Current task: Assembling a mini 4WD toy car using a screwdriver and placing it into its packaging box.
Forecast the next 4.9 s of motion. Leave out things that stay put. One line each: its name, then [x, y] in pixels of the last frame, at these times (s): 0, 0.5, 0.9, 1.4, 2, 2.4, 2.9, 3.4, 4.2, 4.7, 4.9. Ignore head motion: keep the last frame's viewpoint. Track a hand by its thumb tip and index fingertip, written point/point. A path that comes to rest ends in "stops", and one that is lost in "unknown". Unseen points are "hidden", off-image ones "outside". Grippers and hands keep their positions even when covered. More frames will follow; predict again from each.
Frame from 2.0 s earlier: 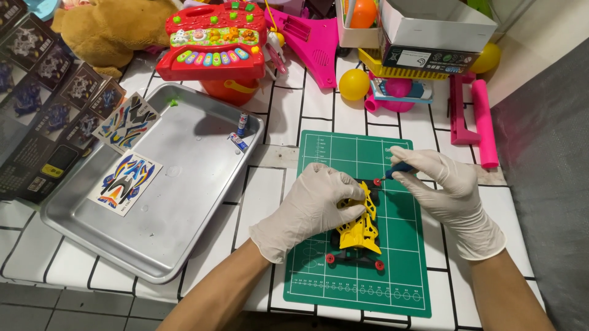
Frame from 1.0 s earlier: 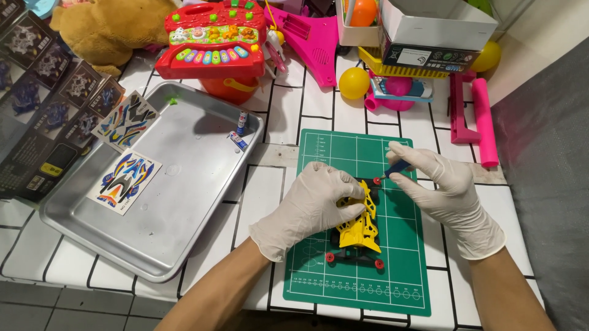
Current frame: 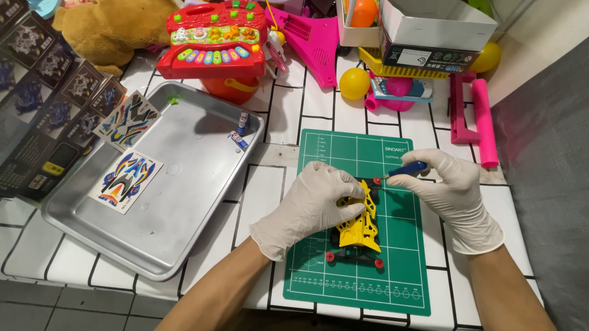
blue-handled screwdriver: [406, 170] [425, 159] [437, 147] [434, 149] [423, 153] [405, 160] [394, 171] [391, 174] [389, 173] [383, 175] [385, 175]
tiny silver screw: [153, 233] [153, 233] hidden hidden hidden hidden [350, 180] [350, 183] stops
left hand: [364, 206]/[361, 196] [365, 204]/[362, 194] [212, 171]/[219, 164] [143, 239]/[154, 230] [263, 187]/[266, 184] [346, 174]/[348, 165] [353, 193]/[351, 162] [348, 192]/[350, 164] stops
right hand: [386, 183]/[407, 160] [406, 161]/[426, 151] [423, 146]/[441, 130] [420, 148]/[438, 131] [412, 157]/[426, 132] [400, 163]/[407, 138] [387, 179]/[396, 147] [385, 184]/[392, 155] [382, 181]/[392, 152] [384, 185]/[393, 142] [382, 185]/[392, 157]

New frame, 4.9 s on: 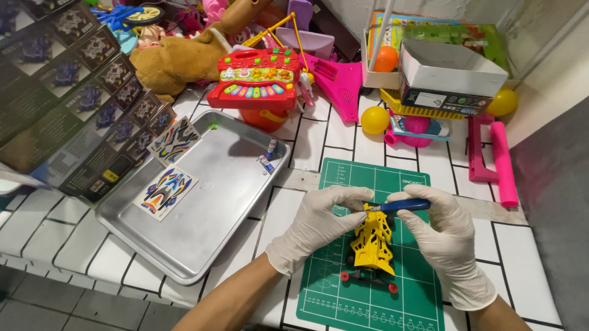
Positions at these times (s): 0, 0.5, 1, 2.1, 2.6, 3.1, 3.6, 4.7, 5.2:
blue-handled screwdriver: [401, 205] [402, 208] [408, 205] [361, 269] [361, 270] [360, 270] [360, 272] [356, 276] [354, 275]
tiny silver screw: [365, 211] [366, 211] [367, 209] [346, 275] [346, 276] [344, 277] hidden hidden hidden
left hand: [367, 216]/[371, 194] [367, 215]/[372, 195] [369, 218]/[374, 194] [349, 293]/[348, 267] [349, 290]/[347, 273] [348, 289]/[349, 273] [349, 287]/[349, 278] [347, 282]/[349, 276] [348, 282]/[350, 276]
right hand: [398, 214]/[408, 188] [393, 217]/[406, 187] [402, 215]/[417, 184] [367, 271]/[355, 256] [367, 271]/[352, 257] [363, 273]/[350, 255] [366, 277]/[351, 254] [365, 282]/[348, 264] [360, 277]/[348, 266]

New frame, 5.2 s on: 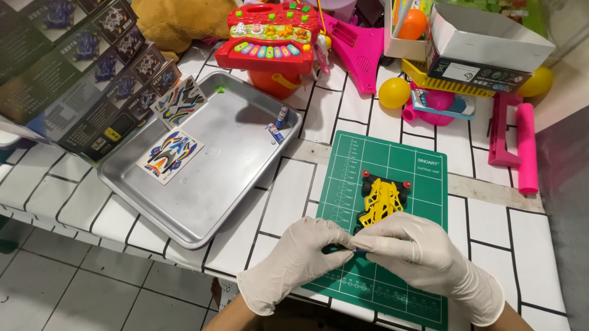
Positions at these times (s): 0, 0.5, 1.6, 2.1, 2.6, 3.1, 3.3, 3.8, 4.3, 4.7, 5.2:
blue-handled screwdriver: [362, 249] [362, 247] [362, 247] [362, 246] [362, 245] [364, 248] [364, 247] [370, 247] [407, 216] [405, 220] [410, 219]
left hand: [352, 255]/[354, 249] [349, 253]/[354, 249] [350, 251]/[354, 247] [349, 250]/[355, 245] [347, 251]/[357, 244] [349, 252]/[356, 246] [349, 252]/[358, 244] [348, 248]/[358, 244] [348, 252]/[358, 240] [350, 253]/[357, 246] [346, 252]/[355, 229]
right hand: [367, 251]/[357, 239] [369, 250]/[362, 234] [372, 248]/[359, 234] [373, 247]/[362, 233] [371, 247]/[361, 231] [371, 253]/[364, 237] [371, 252]/[361, 236] [368, 257]/[362, 234] [405, 222]/[410, 193] [404, 226]/[409, 198] [407, 226]/[413, 195]

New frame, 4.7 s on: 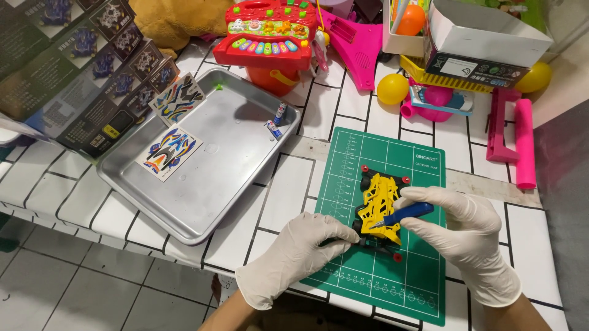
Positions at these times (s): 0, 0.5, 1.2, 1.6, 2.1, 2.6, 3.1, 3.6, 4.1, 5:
blue-handled screwdriver: [404, 214] [409, 213] [424, 195] [426, 195] [432, 191] [435, 187] [427, 192] [424, 193] [423, 192] [429, 191]
tiny silver screw: [271, 140] [271, 140] hidden hidden hidden [381, 189] stops
left hand: [350, 249]/[357, 241] [345, 246]/[355, 224] [260, 128]/[263, 115] [260, 115]/[266, 117] [300, 126]/[309, 124] [378, 190]/[383, 155] [377, 196]/[385, 156] [380, 194]/[384, 156] stops
right hand: [403, 220]/[408, 193] [406, 220]/[412, 190] [419, 200]/[436, 172] [422, 198]/[438, 172] [427, 194]/[444, 167] [430, 190]/[445, 170] [426, 195]/[438, 177] [422, 198]/[432, 182] [419, 199]/[429, 180] [428, 197]/[447, 169]

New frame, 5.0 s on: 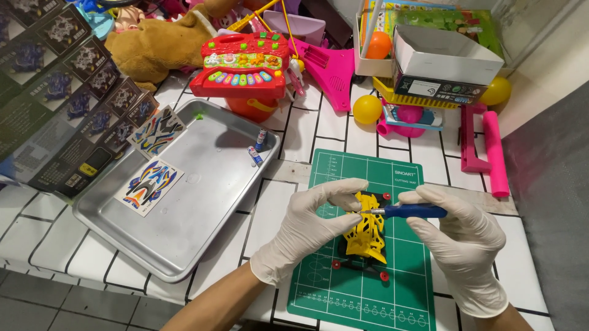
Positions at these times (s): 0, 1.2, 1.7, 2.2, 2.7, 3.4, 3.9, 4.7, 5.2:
blue-handled screwdriver: [408, 211] [419, 210] [434, 203] [432, 198] [414, 220] [403, 225] [402, 225] stops
yellow mini 4WD toy car: [364, 232] [364, 232] [364, 228] [361, 206] [362, 201] stops
tiny silver screw: [361, 212] [371, 208] [380, 201] [387, 209] [392, 237] [385, 237] stops
left hand: [362, 217]/[363, 184] [358, 220]/[365, 202] [366, 258]/[378, 235] [360, 232]/[372, 207] [373, 255]/[374, 209] [369, 244]/[373, 204] stops
right hand: [407, 218]/[422, 189] [418, 216]/[435, 189] [432, 209]/[452, 183] [431, 202]/[448, 168] [417, 215]/[407, 196] [405, 225]/[392, 207] stops

